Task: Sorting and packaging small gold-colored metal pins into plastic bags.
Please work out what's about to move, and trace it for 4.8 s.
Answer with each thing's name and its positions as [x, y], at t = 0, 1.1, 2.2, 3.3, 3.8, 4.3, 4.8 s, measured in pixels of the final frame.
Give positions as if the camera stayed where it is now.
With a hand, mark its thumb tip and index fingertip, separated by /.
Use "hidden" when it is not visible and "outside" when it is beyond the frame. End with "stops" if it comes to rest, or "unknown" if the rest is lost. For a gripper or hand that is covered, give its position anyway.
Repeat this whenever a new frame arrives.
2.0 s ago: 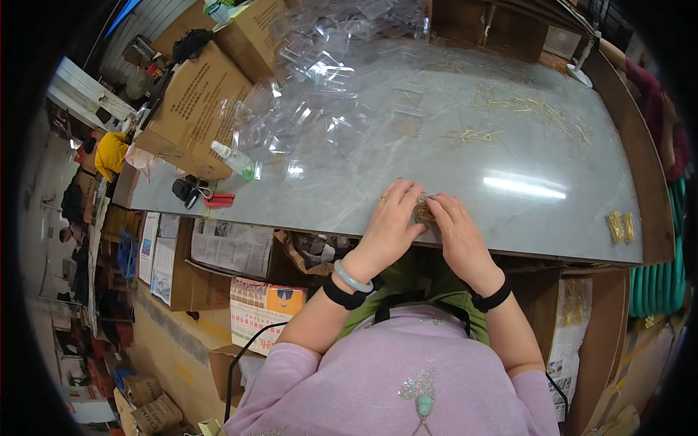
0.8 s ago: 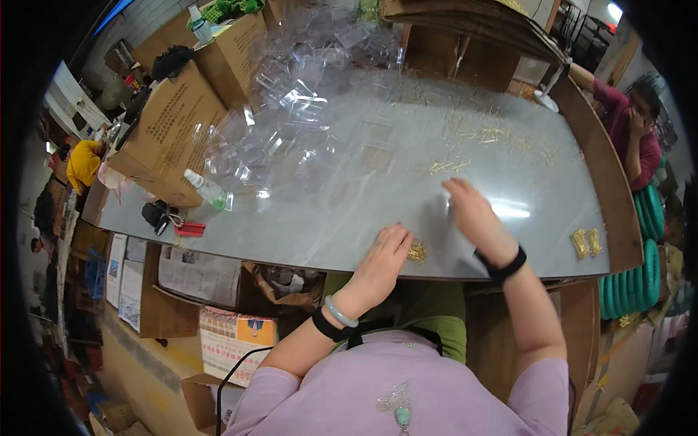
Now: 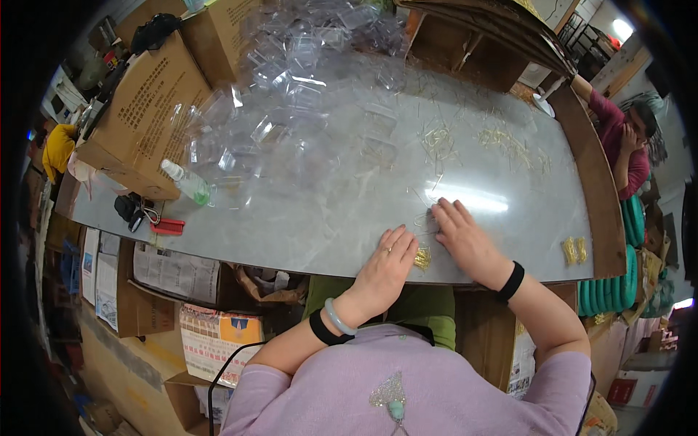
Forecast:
bunch of gold pins: [421, 257] [419, 256] [414, 243] [397, 247] [398, 246] [425, 235] [425, 232]
left hand: [403, 265]/[415, 240] [401, 260]/[413, 234] [402, 257]/[412, 229] [394, 261]/[406, 225] [384, 252]/[397, 219] [365, 174]/[354, 168] [354, 144]/[346, 153]
right hand: [445, 229]/[441, 202] [428, 223]/[419, 205] [427, 250]/[432, 218] [407, 263]/[406, 234] [414, 257]/[402, 234] [445, 247]/[440, 228] [440, 243]/[440, 226]

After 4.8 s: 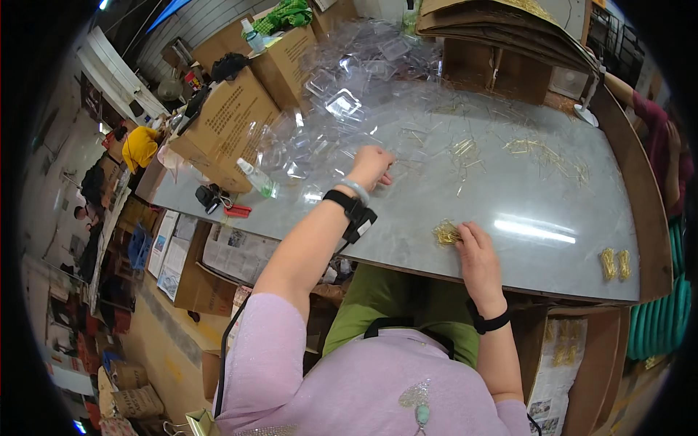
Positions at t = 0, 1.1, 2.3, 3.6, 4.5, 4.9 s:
bunch of gold pins: [447, 233] [455, 235] [418, 267] [441, 245] [439, 246] [433, 246]
clear plastic tray: [402, 171] [416, 277] [417, 269] [440, 245] [439, 246] [433, 247]
left hand: [393, 158]/[387, 166] [402, 282]/[406, 249] [410, 274]/[421, 250] [434, 264]/[436, 235] [433, 263]/[435, 236] [436, 264]/[435, 226]
right hand: [461, 244]/[461, 228] [445, 278]/[449, 273] [440, 285]/[432, 266] [454, 266]/[460, 247] [444, 264]/[450, 235] [444, 269]/[448, 233]

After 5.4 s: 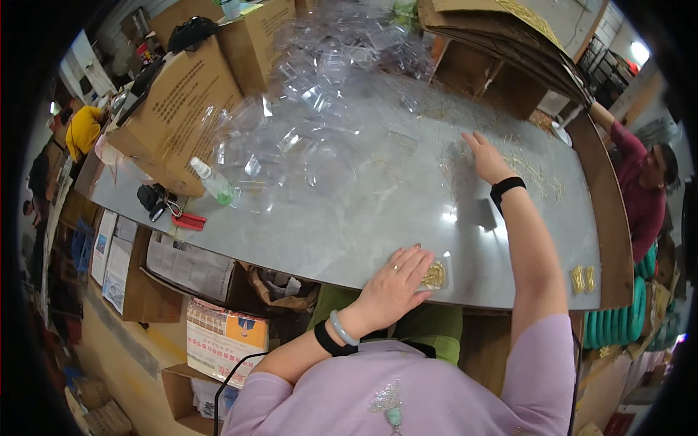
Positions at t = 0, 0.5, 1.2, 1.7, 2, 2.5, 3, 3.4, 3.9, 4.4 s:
bunch of gold pins: [433, 274] [388, 231] [376, 227] stops
clear plastic tray: [434, 275] [388, 231] [376, 228] stops
bunch of gold pins: [454, 166] [451, 209] [459, 231] [456, 229] [450, 228] [448, 237] [453, 256] [458, 262] [458, 264] [448, 264]
left hand: [427, 295]/[431, 255] [388, 252]/[385, 218] [439, 273]/[432, 242] [448, 264]/[438, 240] [447, 266]/[437, 241] [439, 263]/[440, 241] [435, 263]/[439, 230] [438, 270]/[448, 242] [443, 273]/[453, 246] [437, 272]/[443, 240]
right hand: [479, 157]/[463, 137] [461, 221]/[450, 197] [496, 222]/[491, 215] [482, 232]/[479, 232] [471, 227]/[470, 233] [454, 214]/[452, 207] [456, 272]/[449, 241] [460, 267]/[456, 246] [459, 275]/[473, 242] [447, 276]/[449, 247]

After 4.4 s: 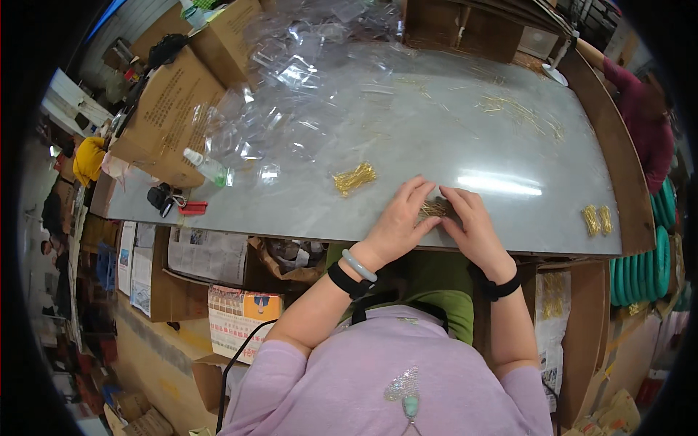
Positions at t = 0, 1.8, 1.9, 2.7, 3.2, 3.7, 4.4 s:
bunch of gold pins: [436, 207] [426, 217] [426, 218] [449, 224] [448, 220] [449, 220] [432, 218]
left hand: [432, 219]/[431, 185] [412, 229]/[419, 207] [412, 229]/[419, 207] [431, 230]/[444, 201] [433, 227]/[446, 201] [431, 225]/[445, 194] [426, 227]/[433, 179]
right hand: [443, 223]/[440, 192] [429, 229]/[428, 206] [429, 228]/[428, 206] [465, 227]/[467, 203] [451, 232]/[458, 189] [449, 232]/[466, 195] [442, 228]/[441, 212]

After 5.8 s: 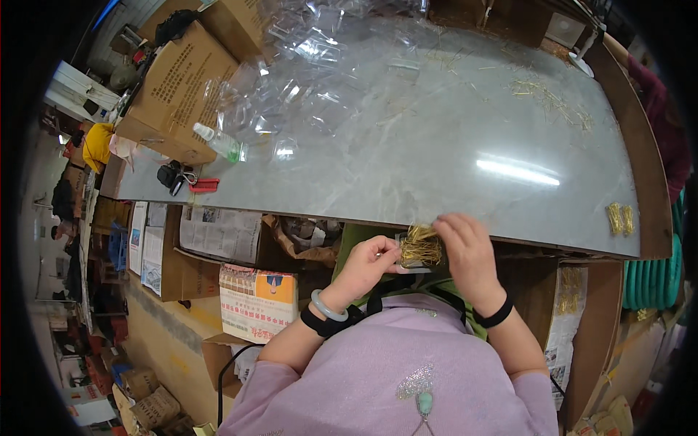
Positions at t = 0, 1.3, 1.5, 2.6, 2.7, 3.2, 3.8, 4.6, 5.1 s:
bunch of gold pins: [420, 251] [435, 203] [432, 200] [434, 203] [433, 203] [430, 206] [429, 210] [431, 208] [428, 199]
clear plastic tray: [418, 251] [436, 206] [433, 204] [435, 206] [434, 206] [431, 206] [430, 212] [431, 210] [427, 201]
left hand: [398, 249]/[400, 256] [427, 217]/[424, 190] [429, 217]/[426, 188] [426, 219]/[427, 186] [425, 219]/[426, 187] [423, 217]/[423, 193] [424, 220]/[430, 190] [424, 217]/[428, 196] [370, 182]/[389, 151]
right hand: [448, 242]/[441, 221] [462, 199]/[461, 181] [452, 204]/[452, 183] [449, 198]/[444, 179] [446, 207]/[443, 180] [441, 211]/[439, 185] [440, 188]/[439, 177] [422, 233]/[437, 186] [425, 222]/[435, 183]

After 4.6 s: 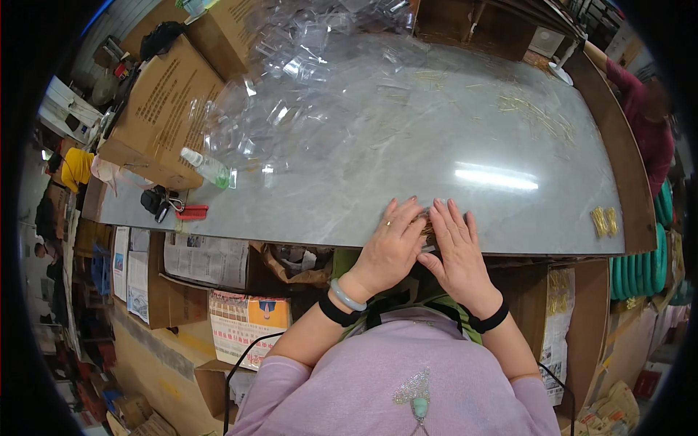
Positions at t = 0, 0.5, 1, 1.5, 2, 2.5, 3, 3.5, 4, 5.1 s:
bunch of gold pins: [428, 229] [424, 221] [435, 224] [431, 218] [427, 211] [430, 209] [429, 209] [429, 212] [407, 201] [387, 183]
clear plastic tray: [428, 231] [423, 223] [435, 225] [432, 218] [430, 211] [431, 208] [430, 208] [430, 212] [407, 201] [387, 183]
loose gold pins: [431, 78] [431, 78] [431, 78] [431, 78] [431, 78] [461, 119] [460, 127] [460, 135] [472, 187] [448, 186]
left hand: [421, 239]/[424, 218] [373, 210]/[387, 176] [420, 236]/[421, 203] [431, 241]/[436, 212] [419, 233]/[419, 201] [425, 240]/[421, 201] [424, 237]/[421, 199] [420, 237]/[420, 201] [389, 217]/[399, 189] [415, 235]/[413, 207]
right hand: [420, 254]/[433, 208] [422, 243]/[431, 205] [439, 238]/[451, 204] [436, 259]/[443, 203] [451, 91]/[436, 81] [486, 154]/[465, 137] [471, 126]/[466, 116] [423, 153]/[400, 138] [508, 233]/[530, 200] [451, 229]/[446, 210]

